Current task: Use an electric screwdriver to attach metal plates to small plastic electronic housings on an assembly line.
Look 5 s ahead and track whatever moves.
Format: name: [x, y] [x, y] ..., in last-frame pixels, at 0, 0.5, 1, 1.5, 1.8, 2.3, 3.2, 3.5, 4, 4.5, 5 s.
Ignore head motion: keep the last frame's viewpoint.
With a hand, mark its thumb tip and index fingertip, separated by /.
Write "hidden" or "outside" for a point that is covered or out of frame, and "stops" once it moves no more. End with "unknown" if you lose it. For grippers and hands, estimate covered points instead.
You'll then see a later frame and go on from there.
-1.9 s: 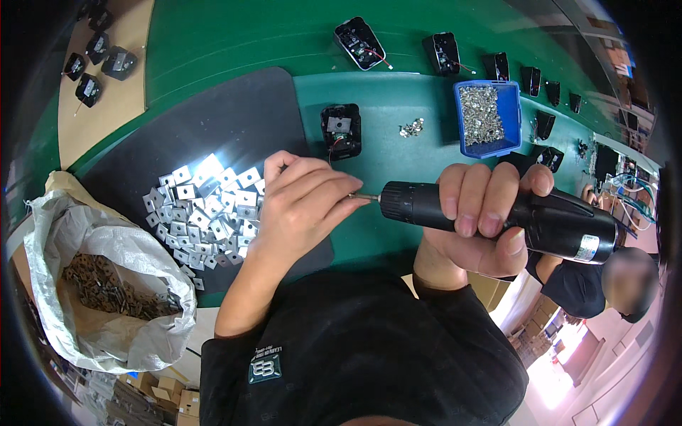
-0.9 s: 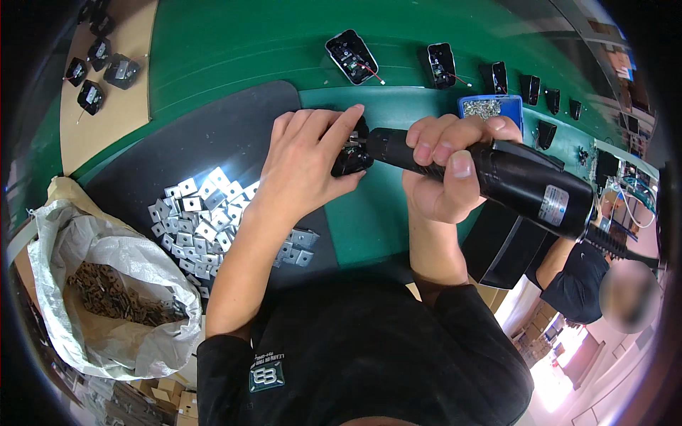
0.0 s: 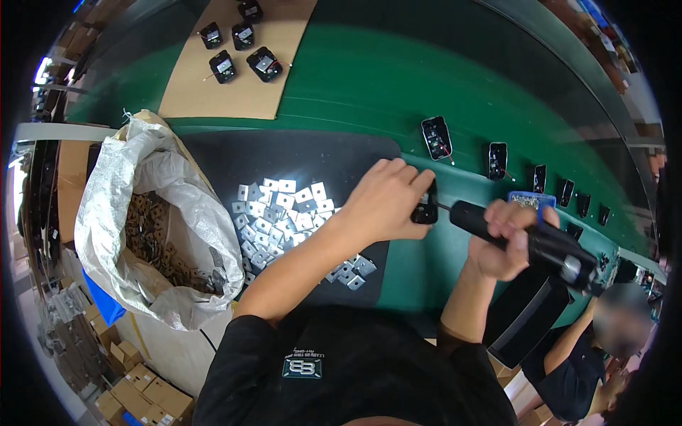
black electric screwdriver: [517, 236] [518, 259] [527, 259] [534, 261] [535, 259] [534, 263] [525, 261] [538, 269] [533, 277] [529, 275] [525, 270]
black plastic housing: [424, 201] [231, 95] [221, 91] stops
black plastic housing: [436, 137] [436, 137] [436, 137] [436, 137] [436, 137] [436, 137] [403, 129] [424, 221] [425, 214] stops
square metal plate with hole: hidden hidden hidden [320, 191] [317, 185] [329, 178] [406, 125] [424, 217] stops
small silver screw: hidden hidden hidden hidden hidden [469, 217] [452, 226] [465, 225] [449, 239] [441, 239] [441, 233]
left hand: [420, 221]/[432, 176] [242, 101]/[211, 83] [291, 139]/[279, 111] [318, 204]/[319, 183] [321, 190]/[318, 182] [323, 183]/[322, 176] [405, 122]/[403, 107] [420, 225]/[436, 201] [426, 250]/[433, 239] [420, 250]/[433, 239] [417, 249]/[424, 240]
right hand: [519, 237]/[553, 207] [514, 256]/[536, 233] [524, 256]/[548, 231] [534, 258]/[557, 240] [530, 247]/[554, 237] [535, 260]/[559, 241] [522, 269]/[539, 241] [545, 287]/[571, 252] [545, 305]/[572, 265] [543, 301]/[570, 261] [529, 302]/[560, 260]

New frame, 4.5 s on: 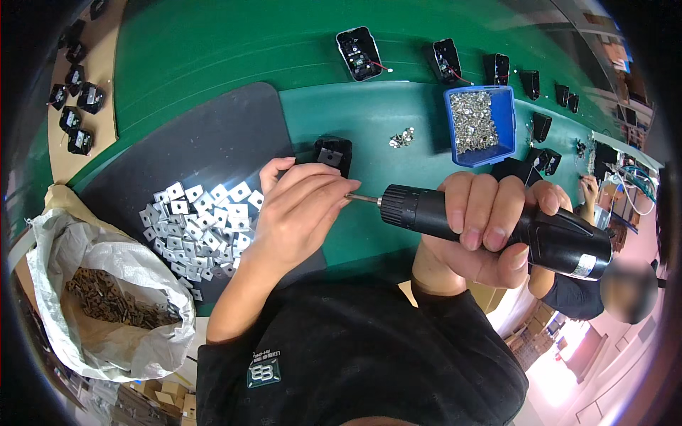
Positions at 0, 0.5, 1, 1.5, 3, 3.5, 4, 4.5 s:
black electric screwdriver: [496, 223] [486, 221] [480, 228] [477, 201] [489, 187] [490, 191] [512, 174] [509, 193]
black plastic housing: [332, 158] [332, 158] [332, 158] [332, 158] [322, 168] [95, 60] [92, 66] [92, 66]
small silver screw: [347, 195] [342, 189] [336, 182] [329, 174] hidden hidden hidden hidden
left hand: [340, 203]/[349, 187] [337, 203]/[340, 190] [353, 209]/[356, 195] [308, 207]/[305, 122] [322, 192]/[327, 131] [107, 61]/[83, 56] [208, 129]/[191, 118] [243, 202]/[233, 190]
right hand: [525, 263]/[560, 192] [501, 274]/[544, 199] [497, 270]/[538, 206] [484, 245]/[527, 168] [497, 193]/[533, 142] [470, 191]/[498, 140] [489, 151]/[525, 131] [510, 183]/[543, 144]

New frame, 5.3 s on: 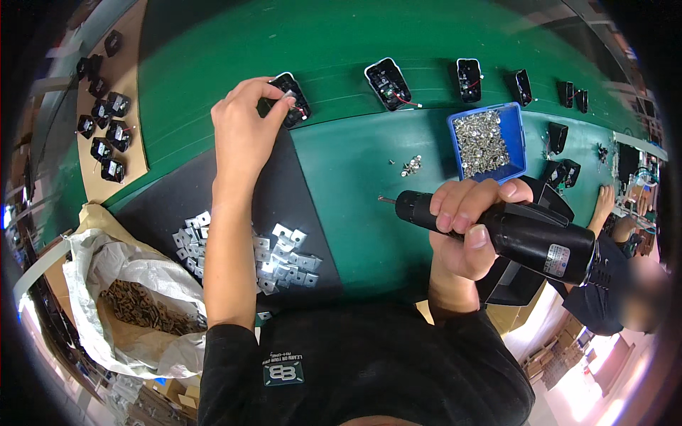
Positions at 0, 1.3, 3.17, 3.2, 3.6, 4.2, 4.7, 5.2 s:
black electric screwdriver: [496, 228] [490, 281] [446, 266] [447, 261] [430, 243] [420, 238] [484, 225] [461, 219]
black plastic housing: [287, 100] [334, 199] [334, 199] [334, 199] [340, 198] [342, 196] [147, 104] [82, 157]
square metal plate with hole: [289, 99] [332, 196] hidden hidden [338, 192] [339, 190] [147, 102] hidden
small silver screw: [380, 198] [352, 233] [317, 239] [318, 231] hidden hidden hidden hidden
left hand: [286, 99]/[273, 94] [346, 240]/[350, 226] [337, 241]/[328, 192] [333, 231]/[321, 177] [338, 220]/[334, 171] [341, 222]/[337, 168] [167, 109]/[129, 91] [90, 146]/[79, 168]
right hand: [472, 232]/[512, 186] [526, 330]/[575, 268] [467, 319]/[519, 247] [461, 306]/[514, 234] [407, 251]/[460, 198] [373, 233]/[417, 218] [500, 235]/[531, 178] [456, 227]/[485, 178]

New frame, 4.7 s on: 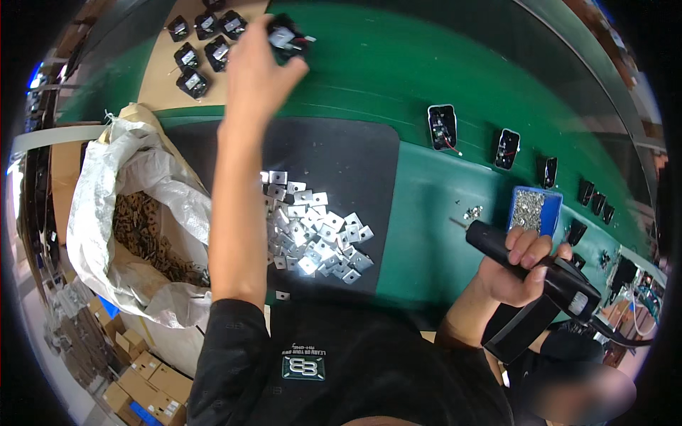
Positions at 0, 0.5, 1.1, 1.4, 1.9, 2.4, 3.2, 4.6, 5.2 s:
black electric screwdriver: [531, 266] [517, 258] [527, 264] [534, 250] [526, 264] [521, 266] [537, 272] [524, 293] [521, 267]
black plastic housing: [285, 40] [156, 54] [155, 73] [155, 82] stops
black plastic housing: [442, 127] [442, 127] [442, 127] [442, 127] [442, 127] [442, 127] [417, 200] [424, 202] [424, 202]
square metal plate with hole: hidden hidden hidden hidden hidden [406, 127] [421, 195] stops
small silver screw: hidden hidden hidden hidden [451, 216] [448, 222] [462, 222] [425, 249] [435, 223]
left hand: [299, 57]/[272, 18] [172, 50]/[146, 64] [172, 3]/outside [355, 189]/[358, 172] [347, 237]/[354, 226] [398, 132]/[396, 123] [408, 191]/[424, 177] [410, 258]/[426, 240] [405, 238]/[431, 187]
right hand: [542, 274]/[567, 243] [514, 261]/[539, 236] [519, 264]/[546, 241] [532, 234]/[560, 226] [530, 266]/[559, 240] [511, 269]/[539, 243] [540, 288]/[567, 255] [554, 334]/[585, 288] [529, 295]/[564, 250]

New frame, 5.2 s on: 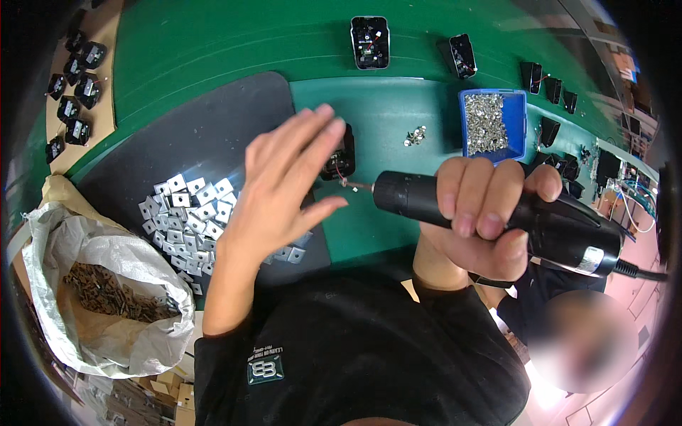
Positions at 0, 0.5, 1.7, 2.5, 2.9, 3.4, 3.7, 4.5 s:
black electric screwdriver: [496, 215] [481, 190] [519, 177] [525, 178] [523, 194] [522, 202] [524, 201] [533, 212]
black plastic housing: [338, 150] [337, 156] [189, 0] [104, 29] [82, 43] stops
black plastic housing: [370, 43] [370, 43] [370, 43] [370, 43] [370, 43] [370, 43] [370, 43] [313, 120]
square metal plate with hole: [293, 193] [293, 193] [293, 193] [293, 193] [293, 193] [293, 150] [289, 32] [323, 104]
left hand: [335, 198]/[339, 128] [333, 186]/[341, 124] [206, 14]/outside unknown
right hand: [517, 258]/[559, 179] [464, 198]/[513, 146] [540, 184]/[563, 148] [515, 164]/[545, 135] [526, 189]/[552, 161] [513, 199]/[546, 164] [515, 197]/[544, 169] [534, 225]/[562, 183]

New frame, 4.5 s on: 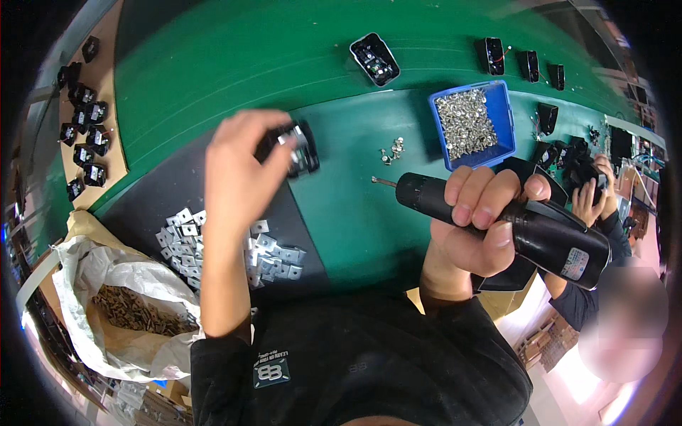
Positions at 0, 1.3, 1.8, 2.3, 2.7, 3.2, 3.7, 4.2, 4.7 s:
black electric screwdriver: [501, 218] [444, 253] [443, 246] [452, 240] [443, 227] [403, 217] [406, 208] [381, 236] [471, 193]
black plastic housing: [295, 149] [311, 183] [311, 183] [311, 183] [311, 183] [316, 190] [318, 191] [311, 198] [176, 80]
square metal plate with hole: [292, 137] [310, 181] [310, 181] [310, 181] hidden hidden hidden hidden hidden
small silver screw: [374, 179] [312, 234] [314, 226] [318, 223] [307, 206] hidden hidden hidden hidden
left hand: [290, 140]/[282, 118] [327, 227]/[324, 219] [329, 222]/[324, 216] [330, 224]/[327, 211] [320, 226]/[308, 163] [324, 216]/[317, 161] [327, 217]/[320, 161] [322, 216]/[315, 160] [187, 95]/[161, 66]
right hand: [499, 234]/[539, 179] [487, 305]/[522, 219] [483, 301]/[520, 213] [488, 286]/[531, 198] [474, 266]/[513, 191] [394, 229]/[431, 163] [394, 217]/[427, 182] [330, 255]/[371, 211] [449, 189]/[481, 138]

